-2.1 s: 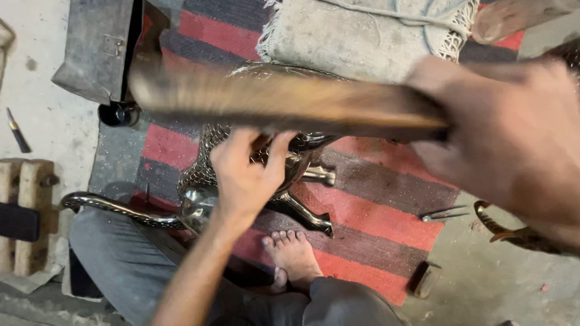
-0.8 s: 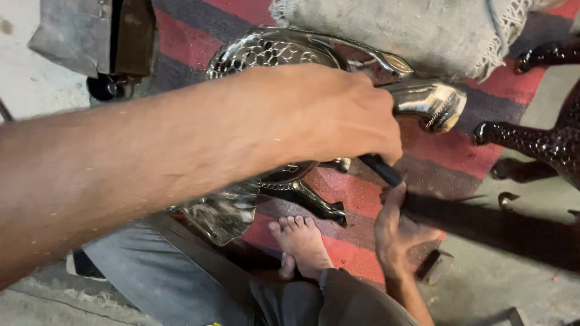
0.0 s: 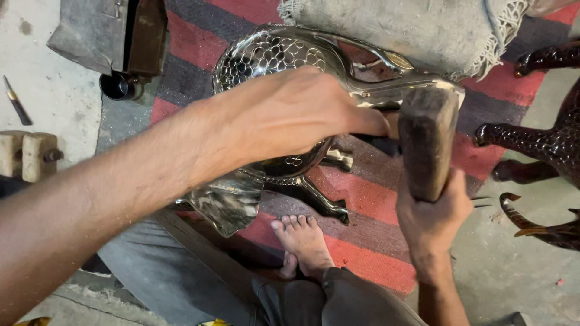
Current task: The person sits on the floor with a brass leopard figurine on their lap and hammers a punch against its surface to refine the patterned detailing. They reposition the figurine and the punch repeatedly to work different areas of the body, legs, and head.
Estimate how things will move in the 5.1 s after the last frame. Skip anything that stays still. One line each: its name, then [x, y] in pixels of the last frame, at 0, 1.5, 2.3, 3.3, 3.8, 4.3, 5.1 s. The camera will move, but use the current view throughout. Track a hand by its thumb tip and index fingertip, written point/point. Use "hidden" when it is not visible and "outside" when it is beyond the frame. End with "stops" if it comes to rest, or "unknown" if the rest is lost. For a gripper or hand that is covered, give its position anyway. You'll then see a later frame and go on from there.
flat wooden mallet stick: [428, 145] [318, 101] [445, 49] [459, 165] [516, 193] [551, 122] [310, 97]
steel punch with red band: [381, 143] [280, 137] [308, 107] [377, 137] [375, 142] [360, 127] hidden
left hand: [340, 123]/[390, 129] [298, 117]/[281, 111] [311, 118]/[310, 98] [337, 127]/[391, 123] [337, 127]/[385, 128] [321, 119]/[363, 104] [302, 122]/[298, 112]
right hand: [410, 167]/[430, 181] [455, 129]/[466, 82] [440, 110]/[450, 37] [402, 179]/[415, 177] [418, 170]/[426, 174] [451, 145]/[469, 146] [460, 131]/[477, 85]

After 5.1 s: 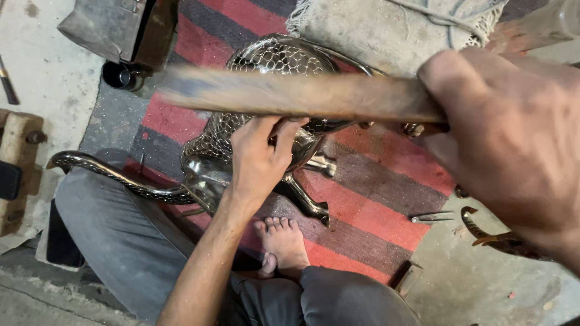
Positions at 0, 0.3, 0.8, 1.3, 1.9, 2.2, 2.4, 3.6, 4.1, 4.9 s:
flat wooden mallet stick: [308, 95] [266, 82] [304, 82] [316, 99] [462, 83] [473, 150] [450, 163] [374, 94] [357, 77] [374, 38]
steel punch with red band: hidden hidden [279, 122] [301, 112] [336, 97] [355, 129] [353, 134] [326, 113] [293, 97] [316, 101]
left hand: [296, 122]/[293, 112] [290, 121]/[287, 109] [295, 115]/[289, 102] [301, 116]/[299, 105] [325, 111]/[337, 79] [316, 118]/[361, 117] [320, 125]/[365, 125] [307, 122]/[318, 103] [299, 112]/[296, 94] [304, 116]/[309, 94]
right hand: [428, 133]/[441, 95] [398, 121]/[413, 78] [408, 125]/[427, 84] [418, 118]/[432, 80] [418, 155]/[435, 143] [381, 188]/[397, 186] [387, 188]/[408, 185] [442, 133]/[463, 112] [445, 128]/[450, 78] [420, 106]/[447, 68]

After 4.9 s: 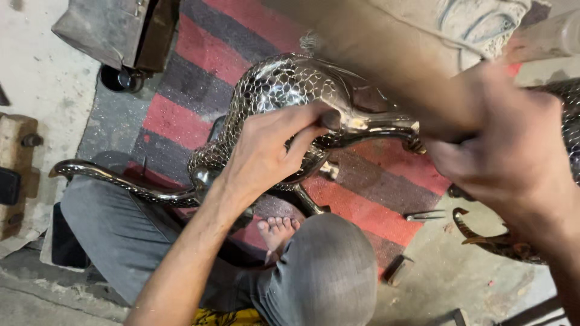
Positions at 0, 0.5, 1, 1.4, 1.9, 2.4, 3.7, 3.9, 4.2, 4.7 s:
flat wooden mallet stick: [390, 63] [375, 119] [454, 129] [476, 182] [480, 246] [476, 225] [362, 55] [292, 96] [293, 54] [334, 89]
steel punch with red band: [328, 119] [344, 125] [362, 131] [366, 161] [365, 168] [367, 168] [277, 119] [284, 129] [308, 105] [292, 122]
left hand: [315, 132]/[321, 112] [321, 136]/[346, 129] [338, 139]/[371, 118] [334, 147]/[377, 156] [332, 149]/[357, 161] [336, 140]/[362, 154] [302, 127]/[278, 110] [301, 122]/[290, 114] [306, 123]/[308, 104] [310, 123]/[303, 106]
right hand: [431, 132]/[460, 99] [431, 149]/[448, 137] [405, 176]/[423, 174] [386, 189]/[393, 191] [402, 198]/[406, 206] [384, 193]/[389, 194] [404, 116]/[389, 51] [409, 108]/[413, 70] [422, 100]/[426, 65] [439, 119]/[443, 80]

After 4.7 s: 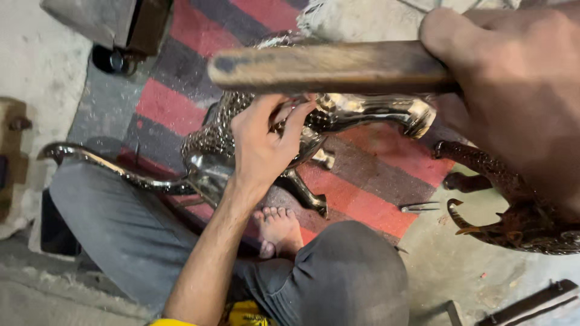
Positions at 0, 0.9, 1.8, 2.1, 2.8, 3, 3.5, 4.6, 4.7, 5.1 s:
flat wooden mallet stick: [331, 68] [378, 71] [397, 105] [422, 98] [467, 120] [425, 136] [471, 222] [463, 165] [467, 150] [411, 136]
steel punch with red band: [288, 105] [329, 92] [353, 124] [340, 118] [353, 132] [360, 139] [363, 154] [371, 125] [370, 132] [363, 139]
left hand: [307, 106]/[300, 87] [323, 104]/[326, 80] [335, 132]/[351, 118] [330, 127]/[337, 105] [333, 138]/[357, 122] [326, 133]/[366, 128] [321, 130]/[370, 142] [342, 125]/[375, 114] [342, 129]/[377, 125] [323, 120]/[381, 131]
right hand: [437, 98]/[442, 56] [441, 129]/[469, 107] [450, 155]/[460, 138] [444, 141]/[449, 123] [429, 155]/[452, 150] [415, 157]/[432, 157] [403, 178]/[409, 188] [385, 177]/[406, 177] [390, 177]/[414, 174] [404, 170]/[425, 175]

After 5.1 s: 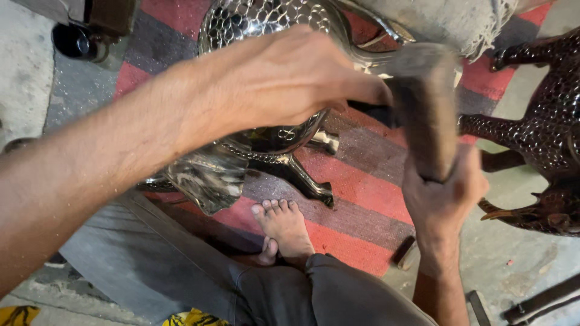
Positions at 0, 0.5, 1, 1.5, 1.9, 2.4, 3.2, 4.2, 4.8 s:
flat wooden mallet stick: [428, 109] [458, 70] [478, 66] [542, 74] [403, 80] [514, 135] [425, 134] [482, 143] [506, 149]
steel punch with red band: [372, 110] [363, 98] [342, 93] [322, 102] [328, 98] [361, 87] [365, 123] [368, 121] [359, 107]
left hand: [320, 91]/[394, 97] [332, 94]/[372, 78] [323, 102]/[339, 76] [314, 107]/[328, 86] [312, 105]/[319, 87] [331, 104]/[370, 72] [317, 100]/[378, 108] [331, 118]/[377, 110] [312, 96]/[364, 93]
right hand: [420, 149]/[446, 153] [438, 128]/[466, 118] [465, 125]/[491, 112] [468, 117]/[522, 99] [484, 138]/[501, 126] [412, 163]/[427, 161] [418, 153]/[444, 158] [392, 163]/[415, 166] [430, 148]/[455, 152]

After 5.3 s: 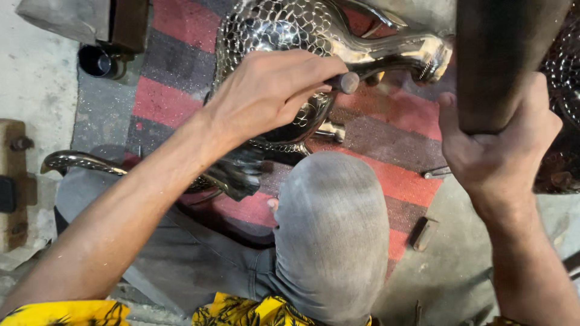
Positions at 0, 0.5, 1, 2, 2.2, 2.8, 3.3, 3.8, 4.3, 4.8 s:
flat wooden mallet stick: [498, 59] [500, 146] [476, 147] [458, 160] [445, 163] [467, 136] [433, 133] [490, 89] [385, 68] [471, 116]
steel punch with red band: [341, 82] [364, 60] [371, 100] [361, 111] [358, 117] [365, 104] [361, 111] [354, 79] [336, 74] [358, 84]
left hand: [318, 91]/[338, 68] [340, 81]/[372, 41] [322, 84]/[368, 84] [326, 89]/[356, 100] [332, 99]/[365, 110] [321, 89]/[374, 94] [321, 90]/[369, 99] [328, 84]/[359, 59] [321, 86]/[334, 61] [327, 81]/[367, 71]
right hand: [451, 105]/[482, 96] [434, 145]/[474, 131] [406, 150]/[430, 154] [376, 140]/[389, 147] [371, 131]/[373, 140] [384, 132]/[414, 134] [381, 143]/[404, 147] [423, 121]/[458, 110] [436, 115]/[462, 115] [393, 153]/[408, 152]

